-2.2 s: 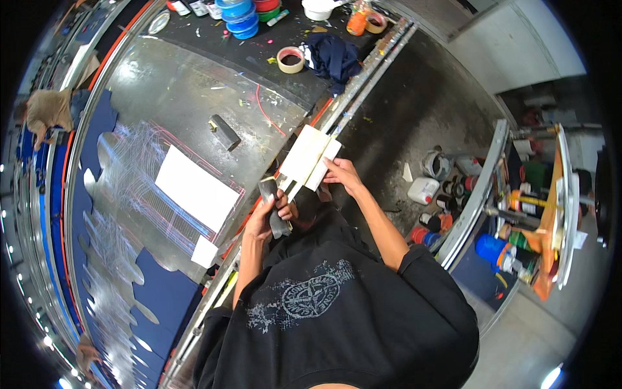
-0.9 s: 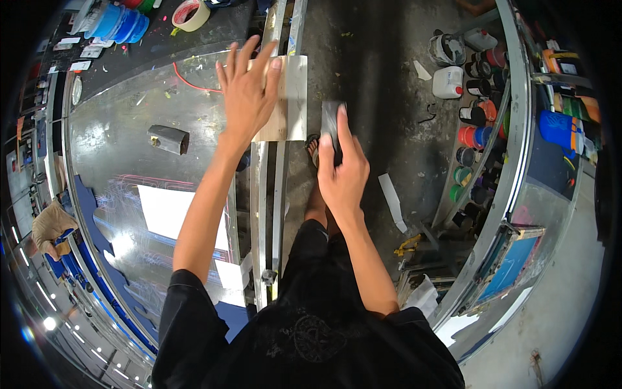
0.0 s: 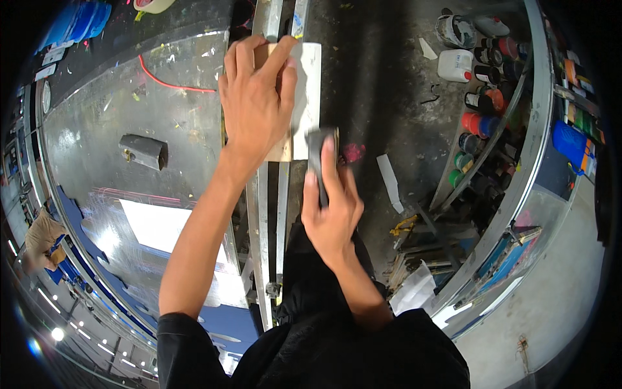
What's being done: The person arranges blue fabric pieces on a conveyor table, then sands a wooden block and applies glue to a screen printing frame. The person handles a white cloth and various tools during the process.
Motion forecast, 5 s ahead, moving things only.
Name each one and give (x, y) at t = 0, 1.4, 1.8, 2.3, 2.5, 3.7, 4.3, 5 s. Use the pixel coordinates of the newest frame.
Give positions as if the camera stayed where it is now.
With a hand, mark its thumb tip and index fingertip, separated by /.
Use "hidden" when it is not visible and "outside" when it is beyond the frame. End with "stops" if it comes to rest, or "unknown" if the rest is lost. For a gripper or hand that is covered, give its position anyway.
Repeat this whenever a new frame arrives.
gray sandpaper-wrapped block: (322, 163) (323, 35) (323, 146) (322, 105) (322, 75) (319, 145) (318, 135) (317, 124)
right hand: (312, 150)/(333, 114) (317, 63)/(333, 29) (313, 159)/(331, 124) (309, 117)/(333, 78) (314, 85)/(338, 50) (310, 160)/(325, 126) (311, 43)/(325, 25) (307, 136)/(320, 101)

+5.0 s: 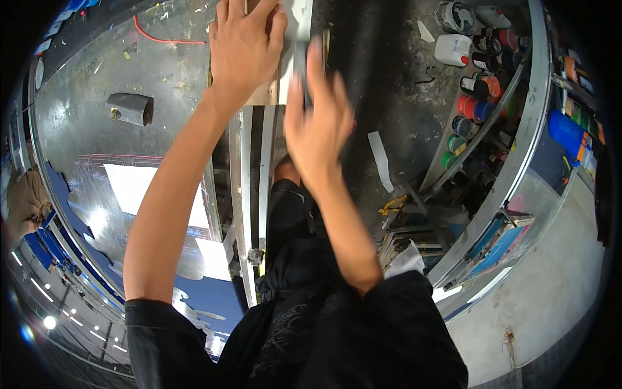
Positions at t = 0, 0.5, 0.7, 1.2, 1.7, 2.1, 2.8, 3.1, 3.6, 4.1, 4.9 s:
wooden squeegee with white blade: (278, 53) (278, 54) (277, 57) (274, 58) (277, 49) (269, 0) (276, 70) (276, 71) (278, 69) (285, 72) (277, 71)
gray sandpaper-wrapped block: (308, 70) (308, 90) (311, 37) (308, 28) (321, 205) (412, 182) (314, 118) (313, 83) (314, 56) outside (315, 73)
left hand: (280, 10)/outside (281, 7)/outside (283, 9)/outside (283, 7)/outside (287, 9)/outside (255, 13)/outside (285, 43)/(279, 13) (285, 44)/(282, 15) (282, 43)/(284, 14) (286, 41)/(287, 14) (282, 42)/(281, 14)
right hand: (297, 82)/(312, 48) (300, 97)/(315, 68) (303, 44)/(322, 13) (300, 30)/(318, 7) (317, 213)/(329, 189) (405, 188)/(427, 168) (309, 132)/(327, 96) (303, 95)/(325, 58) (306, 68)/(323, 36) (305, 15)/outside (305, 87)/(324, 47)

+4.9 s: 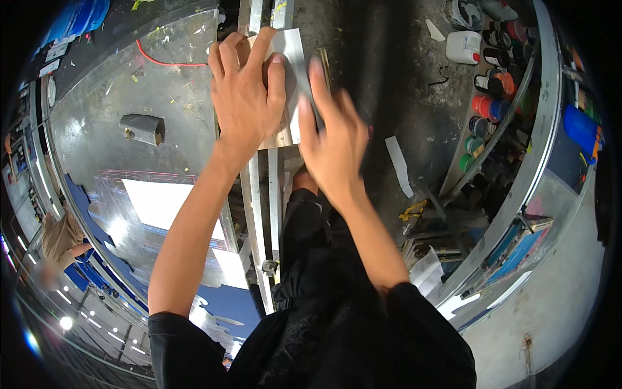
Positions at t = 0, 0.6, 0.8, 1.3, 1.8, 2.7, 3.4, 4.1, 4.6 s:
gray sandpaper-wrapped block: (313, 89) (311, 26) (322, 153) (322, 152) (317, 128) (320, 144) (321, 148) stops
right hand: (305, 104)/(319, 64) (297, 36)/(311, 3) (315, 160)/(327, 127) (313, 156)/(325, 122) (308, 140)/(322, 104) (312, 145)/(322, 111) (301, 43)/(311, 14) (315, 152)/(327, 120) (315, 152)/(327, 121)

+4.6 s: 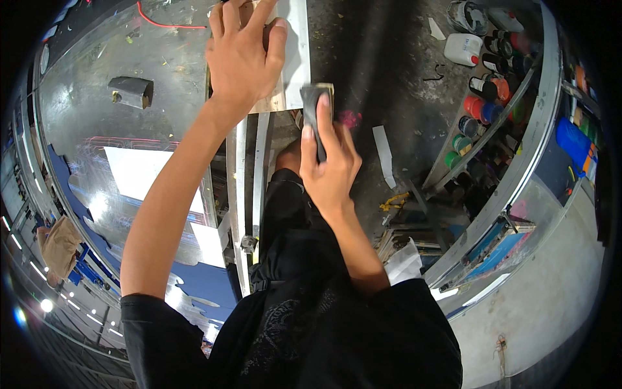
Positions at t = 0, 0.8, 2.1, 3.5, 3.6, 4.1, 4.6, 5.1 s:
wooden squeegee with white blade: (278, 58) (281, 57) (278, 51) outside outside outside outside (259, 95)
gray sandpaper-wrapped block: (316, 119) (347, 30) (337, 193) (430, 291) (431, 289) (431, 292) (432, 291) (402, 237)
left hand: (276, 21)/outside (281, 17)/outside (284, 20)/outside outside outside outside outside/(297, 385) (271, 21)/(261, 24)
right hand: (307, 120)/(323, 87) (335, 26)/outside (335, 200)/(346, 178) (435, 306)/(435, 271) (437, 303)/(437, 270) (438, 305)/(437, 273) (438, 306)/(436, 271) (404, 241)/(451, 201)

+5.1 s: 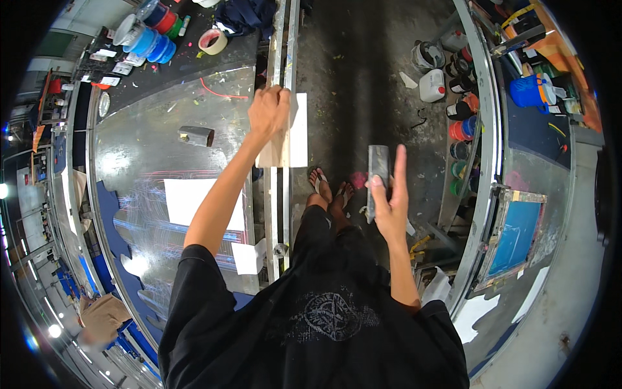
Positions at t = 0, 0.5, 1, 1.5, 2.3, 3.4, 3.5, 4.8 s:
wooden squeegee with white blade: (283, 131) (285, 119) (284, 121) (286, 121) (285, 120) (293, 106) stops
gray sandpaper-wrapped block: (378, 180) (309, 123) (298, 92) (303, 127) (303, 116) (337, 136) (327, 125) (313, 122)
left hand: (284, 89)/(279, 94) (286, 82)/(278, 87) (286, 83)/(278, 89) (285, 84)/(278, 88) (285, 83)/(273, 86) (303, 136)/(289, 118) (302, 108)/(286, 93) (299, 95)/(292, 81)
right hand: (377, 178)/(400, 148) (306, 137)/(316, 113) (300, 105)/(307, 84) (301, 145)/(309, 122) (302, 128)/(310, 105) (333, 150)/(343, 129) (321, 137)/(331, 114) (310, 134)/(318, 113)

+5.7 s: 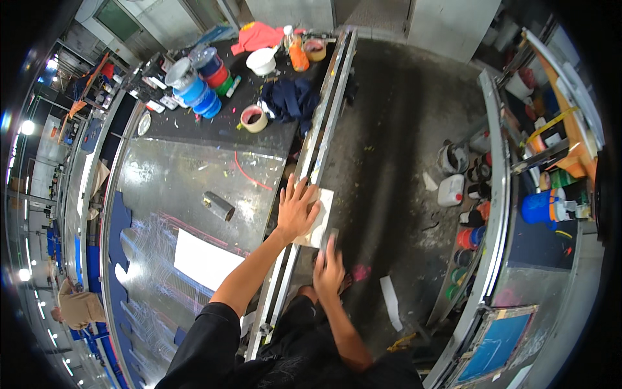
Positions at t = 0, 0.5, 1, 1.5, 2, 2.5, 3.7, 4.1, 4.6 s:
wooden squeegee with white blade: (312, 217) (313, 215) (285, 226) (263, 229) (273, 201) (323, 161) (309, 147) (303, 167) (307, 164)
gray sandpaper-wrapped block: (328, 245) (442, 302) (364, 195) (303, 98) (246, 85) stops
left hand: (319, 205)/(314, 185) (321, 201)/(316, 183) (274, 206)/(265, 208) (245, 246)/(259, 242) (263, 220)/(277, 209) (283, 177)/(287, 169) (279, 177)/(272, 153) (277, 189)/(268, 173) (251, 152)/(255, 144)
right hand: (324, 250)/(336, 235) (435, 295)/(447, 291) (360, 196)/(367, 191) (282, 105)/(293, 103) (288, 169)/(282, 182) (329, 141)/(324, 142) (331, 104)/(303, 120) (323, 120)/(296, 137) (330, 130)/(319, 135)

